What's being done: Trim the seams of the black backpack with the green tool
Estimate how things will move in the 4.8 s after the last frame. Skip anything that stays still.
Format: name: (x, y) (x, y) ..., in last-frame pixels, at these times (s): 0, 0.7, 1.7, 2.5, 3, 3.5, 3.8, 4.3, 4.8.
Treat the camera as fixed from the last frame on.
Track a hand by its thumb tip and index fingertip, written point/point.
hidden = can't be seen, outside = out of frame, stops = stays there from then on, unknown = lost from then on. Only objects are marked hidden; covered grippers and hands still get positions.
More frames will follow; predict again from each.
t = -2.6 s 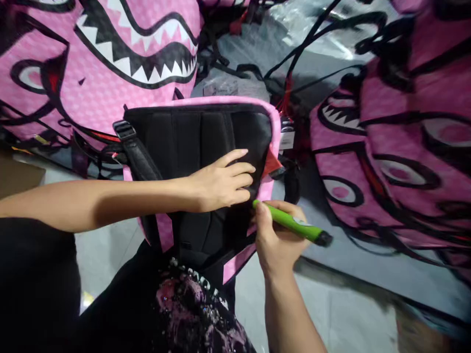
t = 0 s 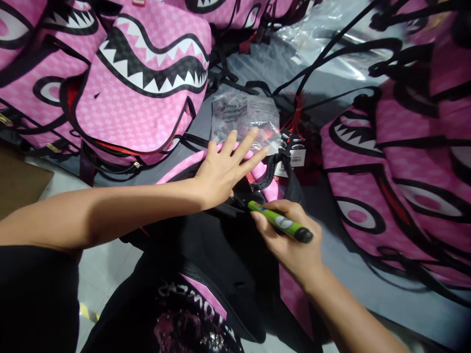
black and pink backpack: (224, 240) (227, 240) (224, 242) (226, 245) (229, 253) (227, 251) (225, 253) (216, 241) (220, 242)
green pen-shaped trimming tool: (280, 222) (255, 220) (254, 220) (255, 226) (250, 221) (248, 216) (253, 210) (263, 200) (277, 186)
left hand: (229, 185)/(268, 147) (239, 181)/(267, 150) (235, 178)/(266, 149) (208, 184)/(264, 149) (202, 174)/(255, 146) (205, 165)/(244, 143) (206, 170)/(231, 130) (202, 162)/(228, 136) (203, 164)/(232, 135)
right hand: (253, 212)/(258, 207) (246, 219)/(236, 209) (252, 219)/(235, 210) (250, 225)/(235, 214) (249, 222)/(233, 209) (247, 216)/(233, 205) (238, 190)/(231, 182) (215, 173)/(219, 171) (259, 180)/(256, 178)

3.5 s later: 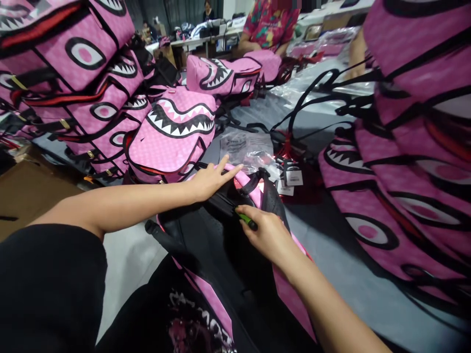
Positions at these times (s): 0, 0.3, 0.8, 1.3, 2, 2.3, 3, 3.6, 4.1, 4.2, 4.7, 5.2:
black and pink backpack: (232, 255) (229, 254) (223, 247) (225, 243) (225, 239) (225, 238) (222, 239) (218, 245) (218, 243) (221, 240) (221, 233) (205, 229)
green pen-shaped trimming tool: (247, 220) (249, 214) (253, 202) (259, 189) (227, 198) (224, 197) (224, 196) (220, 199) hidden hidden hidden hidden
left hand: (213, 181)/(240, 165) (214, 186)/(230, 157) (211, 180)/(230, 161) (211, 181)/(232, 161) (215, 185)/(235, 159) (216, 184)/(234, 160) (214, 184)/(233, 160) (212, 181)/(230, 160) (182, 188)/(197, 162) (185, 186)/(200, 161) (191, 184)/(207, 161) (213, 184)/(215, 177)
right hand: (245, 219)/(234, 211) (236, 197)/(231, 192) (221, 189)/(226, 189) (244, 184)/(247, 187) (224, 200)/(215, 194) (225, 201)/(216, 193) (224, 202)/(218, 192) (217, 201)/(213, 191) (267, 188)/(263, 184) (251, 183)/(251, 181) (252, 183)/(252, 182) (236, 203)/(218, 193)

